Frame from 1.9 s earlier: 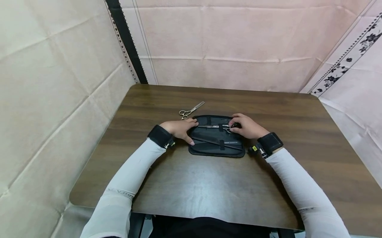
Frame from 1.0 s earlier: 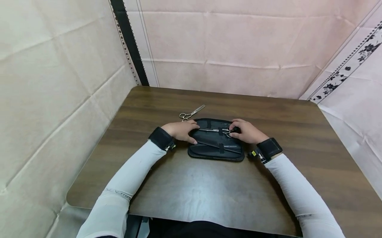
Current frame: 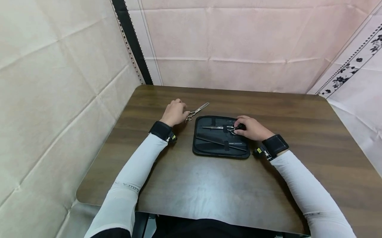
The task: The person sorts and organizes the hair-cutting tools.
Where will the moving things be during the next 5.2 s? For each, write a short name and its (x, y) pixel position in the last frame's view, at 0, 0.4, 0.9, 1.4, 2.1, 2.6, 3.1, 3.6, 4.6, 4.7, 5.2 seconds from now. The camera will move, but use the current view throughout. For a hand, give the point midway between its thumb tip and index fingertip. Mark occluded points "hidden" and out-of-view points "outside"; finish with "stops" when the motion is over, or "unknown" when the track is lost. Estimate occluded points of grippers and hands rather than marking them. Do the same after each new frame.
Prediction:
silver thinning scissors: (196, 111) (197, 111) (197, 111) (194, 111) (191, 109) (196, 113) (196, 119) (197, 120) stops
left hand: (187, 110) (189, 117) (187, 116) (185, 118) (179, 112) (181, 114) (179, 117) (182, 119) (183, 122) stops
right hand: (234, 129) (234, 129) (235, 129) (235, 130) (241, 135) stops

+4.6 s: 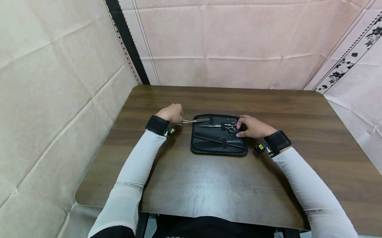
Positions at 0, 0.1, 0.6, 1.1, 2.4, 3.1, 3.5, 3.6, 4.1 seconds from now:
silver thinning scissors: (194, 121) (194, 121) (195, 122) (196, 120) (199, 118) (203, 119) (203, 118) stops
left hand: (180, 121) (180, 121) (181, 123) (183, 121) (186, 118) (191, 119) stops

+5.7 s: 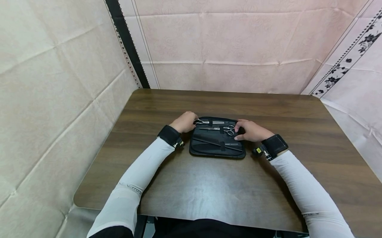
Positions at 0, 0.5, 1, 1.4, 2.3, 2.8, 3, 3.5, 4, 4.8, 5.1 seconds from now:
right hand: (235, 136) (235, 136) (235, 136) (235, 136) (235, 136) (234, 136) (234, 136) (235, 136) (232, 128) (235, 119) (235, 120)

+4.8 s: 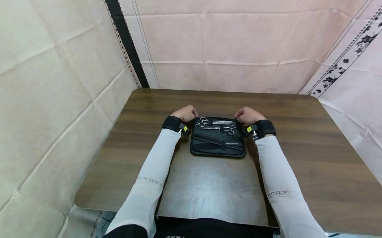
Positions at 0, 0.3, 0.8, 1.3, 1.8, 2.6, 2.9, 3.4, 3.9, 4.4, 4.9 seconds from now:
black zippered tool case: (218, 138) (218, 137) (218, 138) (217, 134) (217, 124) (218, 120) (218, 121) (218, 123) (219, 125) (219, 128) (219, 128)
left hand: (194, 117) (195, 118) (196, 116) (195, 113) (195, 106) (196, 104) (197, 105) (197, 108) (197, 113) (197, 119) (196, 124)
right hand: (235, 119) (235, 119) (236, 119) (236, 114) (237, 106) (238, 106) (238, 107) (238, 109) (239, 114) (239, 120) (239, 126)

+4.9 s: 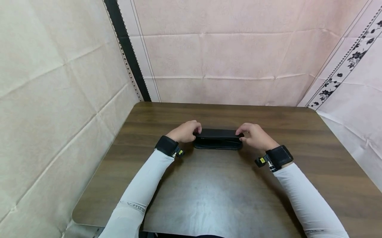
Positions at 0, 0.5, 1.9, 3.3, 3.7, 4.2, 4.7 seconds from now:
left hand: (196, 135) (195, 138) (206, 137) stops
right hand: (237, 137) (236, 141) (235, 144) (242, 135) (244, 136) (247, 139) (248, 141)

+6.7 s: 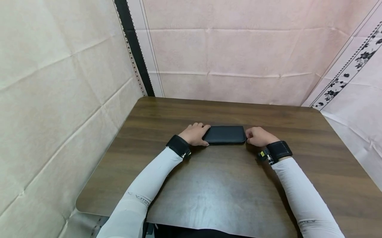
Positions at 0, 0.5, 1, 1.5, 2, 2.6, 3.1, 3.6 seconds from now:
black zippered tool case: (224, 135) (224, 135) (224, 136) (223, 136) (224, 134) (228, 142) stops
right hand: (248, 141) (249, 144) (246, 146) (242, 147) (244, 142) stops

